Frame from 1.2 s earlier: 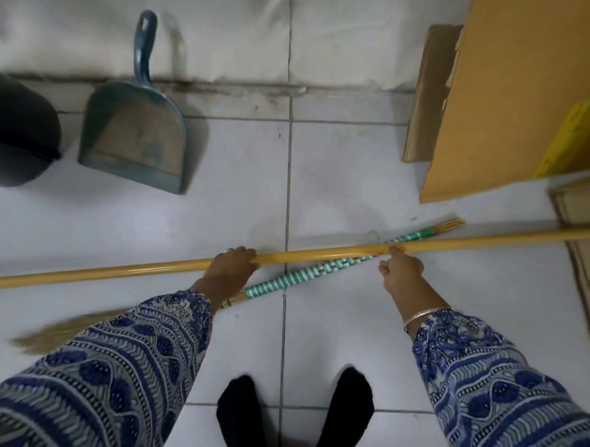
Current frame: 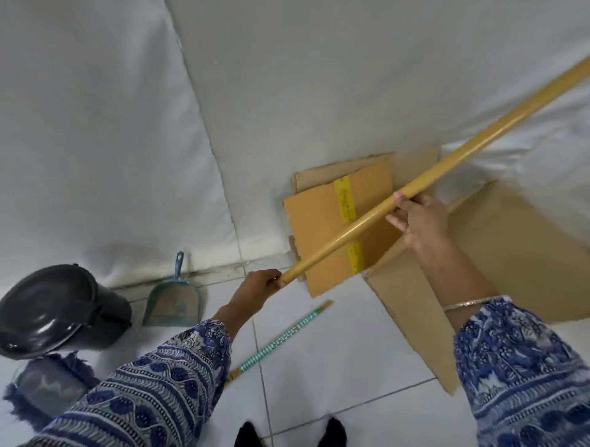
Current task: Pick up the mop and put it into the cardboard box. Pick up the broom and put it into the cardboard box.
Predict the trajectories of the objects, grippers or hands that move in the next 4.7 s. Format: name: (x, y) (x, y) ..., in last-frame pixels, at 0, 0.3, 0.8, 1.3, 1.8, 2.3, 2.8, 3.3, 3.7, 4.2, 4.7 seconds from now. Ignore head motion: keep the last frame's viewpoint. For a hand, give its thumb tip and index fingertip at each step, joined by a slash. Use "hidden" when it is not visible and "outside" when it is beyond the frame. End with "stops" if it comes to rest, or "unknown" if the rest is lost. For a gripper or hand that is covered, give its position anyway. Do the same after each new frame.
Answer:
blue flat mop with yellow handle: (313, 258) (414, 194) outside (573, 105) (537, 104) (514, 100) (496, 97) (527, 99) (543, 109) stops
left hand: (287, 281)/(285, 288) (400, 230)/(402, 243) (583, 150)/(575, 155) (571, 138)/(575, 140) (543, 130)/(540, 133) (524, 128)/(523, 129) (512, 118)/(501, 124) (499, 118)/(501, 126) (388, 213)/(374, 221) (244, 327)/(233, 327) (245, 362)/(238, 358)
right hand: (398, 192)/(401, 188) outside outside outside outside outside outside outside (463, 127)/(457, 118) (331, 251)/(331, 252) (290, 322)/(291, 322)

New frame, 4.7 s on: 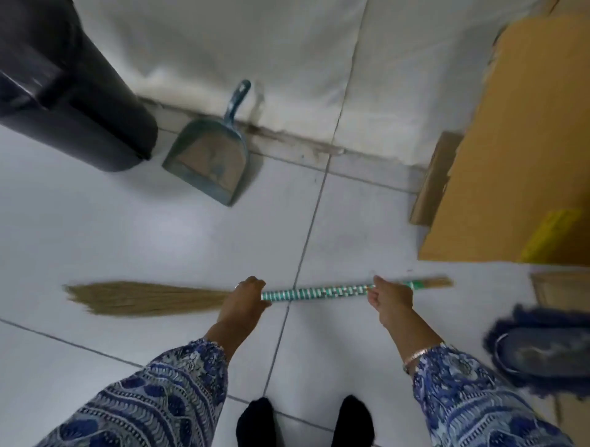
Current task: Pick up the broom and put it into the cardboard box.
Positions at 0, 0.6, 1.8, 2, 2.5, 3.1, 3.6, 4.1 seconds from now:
grass broom with green striped handle: (264, 296) (287, 289) hidden hidden hidden outside outside outside
left hand: (266, 301)/(260, 286) (277, 294)/(282, 286) unknown
right hand: (373, 280)/(377, 284) (368, 260)/(370, 263) unknown

